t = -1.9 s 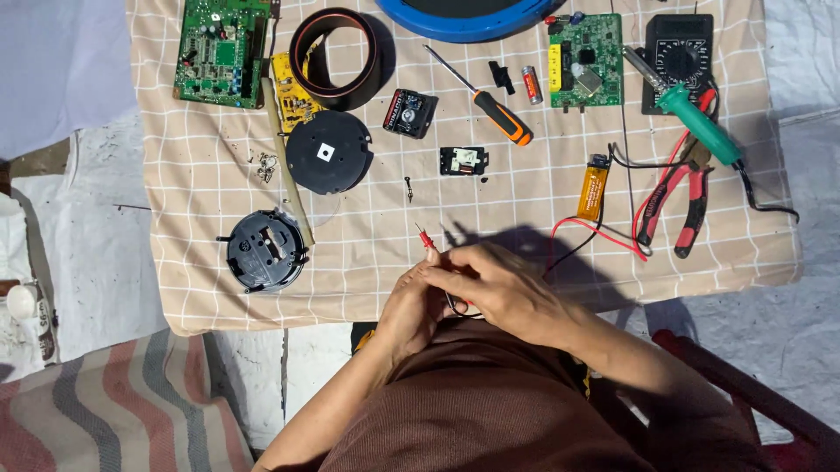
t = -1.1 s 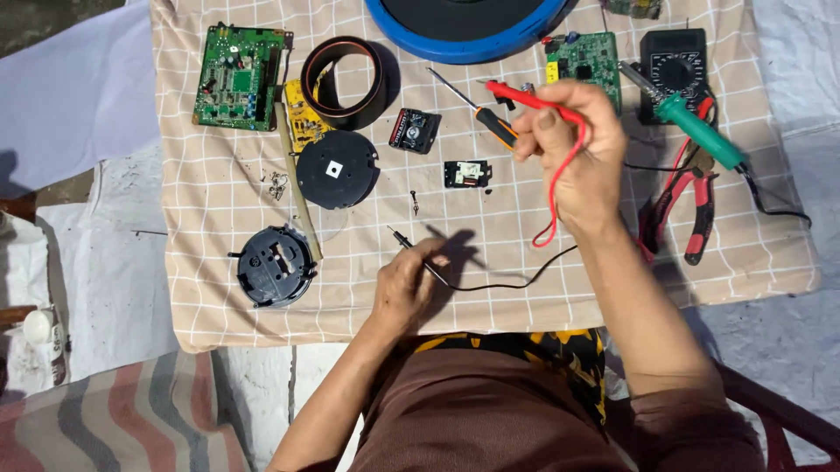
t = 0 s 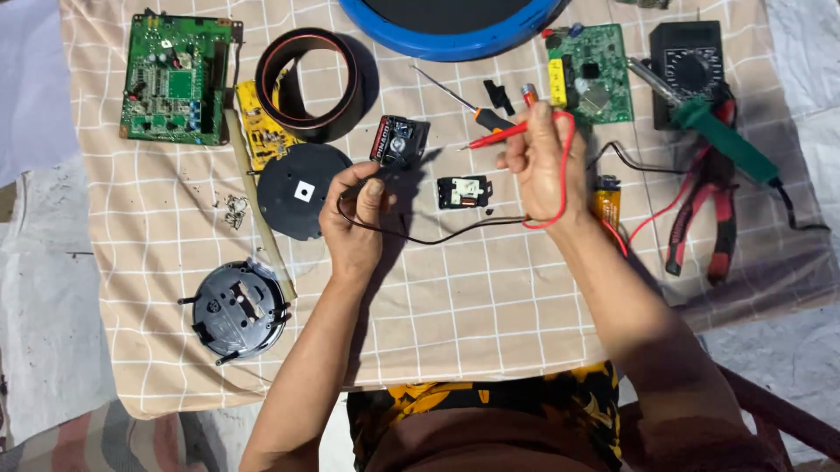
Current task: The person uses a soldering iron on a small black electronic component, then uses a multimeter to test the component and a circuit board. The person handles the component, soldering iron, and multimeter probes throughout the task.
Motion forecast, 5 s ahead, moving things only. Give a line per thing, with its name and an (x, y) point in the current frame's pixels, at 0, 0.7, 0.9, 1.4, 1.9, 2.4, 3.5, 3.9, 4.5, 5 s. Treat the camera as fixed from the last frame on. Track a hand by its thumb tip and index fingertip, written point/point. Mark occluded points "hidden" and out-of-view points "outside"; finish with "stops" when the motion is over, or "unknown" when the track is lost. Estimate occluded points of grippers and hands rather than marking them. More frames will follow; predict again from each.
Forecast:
red multimeter probe: (504, 134) (494, 156) (492, 158) (489, 161) (491, 159) (550, 144) (698, 48) (718, 71) (672, 90) (636, 67)
black multimeter probe: (370, 174) (390, 184) (394, 186) (397, 187) (396, 185) (393, 185) (398, 189) (398, 187) (395, 189) (347, 168)
green-handled soldering iron: (710, 126) (710, 126) (710, 126) (710, 126) (710, 126) (710, 126) (710, 126) (710, 126) (656, 109) (660, 104)
left hand: (378, 182)/(373, 170) (391, 183)/(397, 177) (395, 184)/(400, 179) (398, 184)/(403, 179) (399, 186)/(403, 180) (394, 182)/(399, 177) (395, 187)/(399, 183) (398, 189)/(402, 184) (395, 188)/(398, 180) (345, 176)/(343, 168)
right hand: (543, 103)/(521, 121) (528, 118)/(510, 140) (521, 120)/(506, 144) (515, 124)/(505, 149) (511, 124)/(506, 151) (607, 85)/(573, 116) (703, 62)/(722, 49) (673, 99)/(712, 92) (645, 113)/(668, 91) (641, 66)/(582, 48)

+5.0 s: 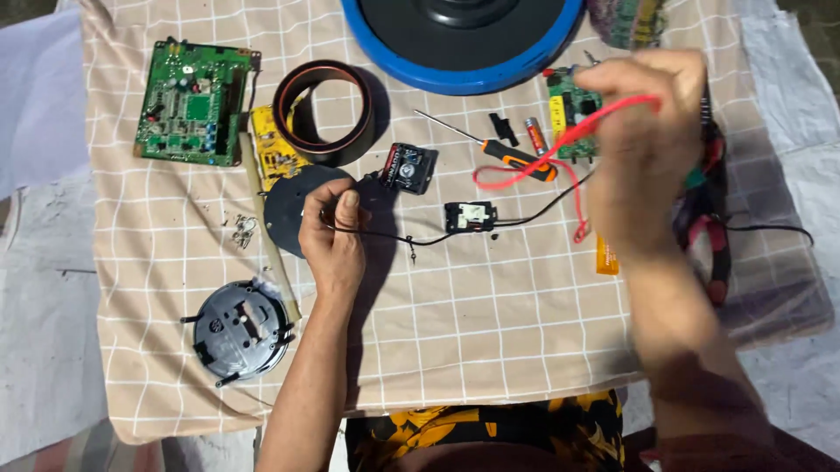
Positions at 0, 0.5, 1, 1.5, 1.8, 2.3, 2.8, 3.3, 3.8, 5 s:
red multimeter probe: (630, 101) (530, 134) (516, 93) (464, 142) (458, 145) (448, 132) (453, 142) (464, 149) (458, 155) (453, 156)
black multimeter probe: (352, 187) (358, 192) (360, 190) (368, 196) (378, 199) (394, 206) (392, 200) (375, 199) stops
left hand: (350, 195)/(348, 187) (363, 194)/(359, 185) (366, 197)/(360, 183) (375, 196)/(367, 183) (392, 198)/(381, 186) (408, 205)/(401, 192) (402, 203)/(394, 190) (383, 200)/(378, 189) stops
right hand: (636, 99)/(580, 83) (542, 111)/(530, 129) (519, 118)/(515, 93) (485, 122)/(465, 133) (478, 125)/(461, 135) (464, 131)/(453, 122) (474, 127)/(456, 133) (482, 127)/(470, 141) (467, 135)/(462, 148) (461, 136)/(459, 147)

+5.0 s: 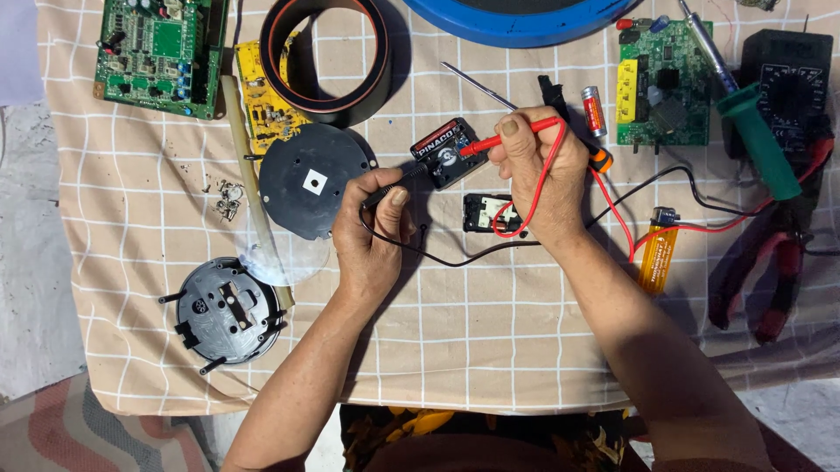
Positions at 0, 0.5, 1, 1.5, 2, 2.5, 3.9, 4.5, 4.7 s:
red multimeter probe: (493, 142) (487, 152) (486, 151) (485, 151) (489, 151) (524, 130) (515, 130) stops
black multimeter probe: (392, 187) (387, 196) (393, 196) (394, 196) (398, 197) (395, 193) (403, 166) stops
left hand: (401, 190)/(398, 175) (394, 197)/(388, 184) (399, 199)/(397, 188) (401, 197)/(398, 186) (404, 197)/(401, 186) (401, 201)/(395, 187) (405, 168)/(407, 157) stops
right hand: (508, 118)/(503, 129) (504, 127)/(495, 140) (499, 127)/(493, 139) (498, 127)/(493, 139) (500, 127)/(494, 138) (552, 101)/(531, 120) (541, 102)/(522, 122) (534, 103)/(521, 120) (532, 104)/(519, 121)

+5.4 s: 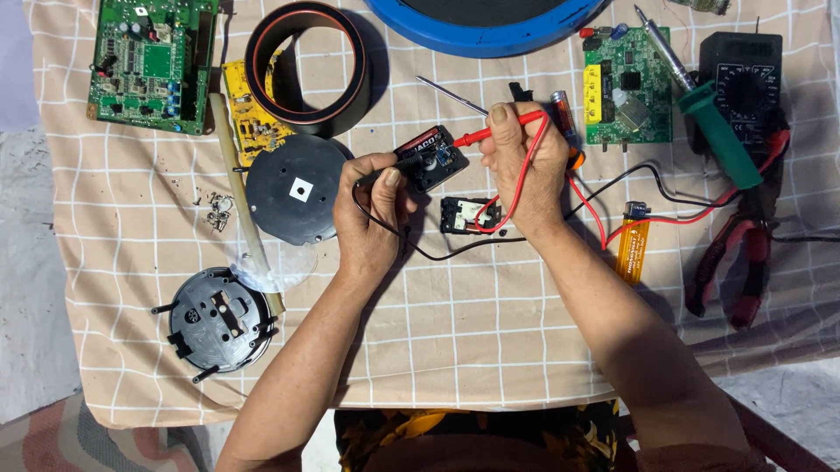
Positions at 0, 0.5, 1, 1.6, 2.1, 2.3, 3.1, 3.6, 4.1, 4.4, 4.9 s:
right hand: (500, 108)/(493, 124) (500, 108)/(493, 124) (499, 108)/(493, 124) (498, 108)/(492, 124) (504, 109)/(494, 126) (523, 104)/(504, 127) (511, 107)/(497, 131) stops

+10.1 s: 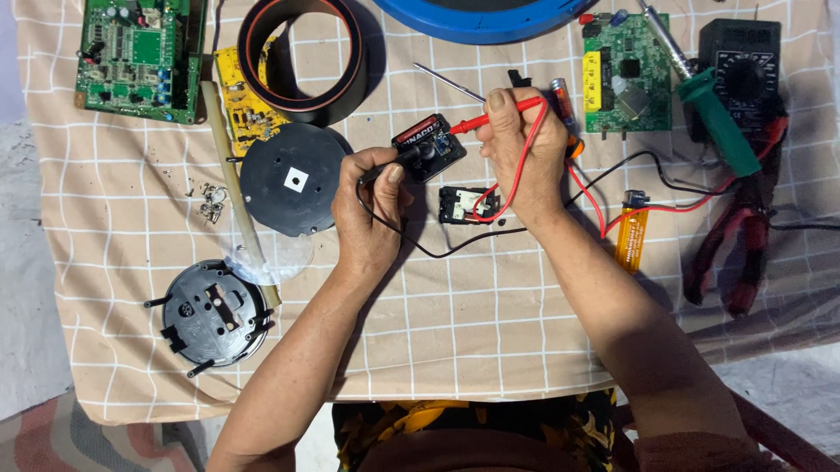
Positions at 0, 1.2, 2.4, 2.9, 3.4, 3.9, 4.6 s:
red multimeter probe: (483, 121) (709, 97) outside (668, 111) (583, 152) (556, 161) (544, 164)
black multimeter probe: (390, 163) (383, 189) (400, 165) (399, 174) (421, 193) (431, 199) (431, 193)
left hand: (394, 166)/(391, 157) (400, 185)/(393, 173) (404, 176)/(391, 162) (414, 174)/(403, 160) (436, 186)/(430, 168) (452, 190)/(449, 174) (451, 186)/(443, 172)
right hand: (496, 94)/(492, 110) (730, 81)/(720, 86) outside (661, 120)/(666, 117) (580, 172)/(572, 164) (555, 178)/(550, 167) (536, 180)/(534, 165)

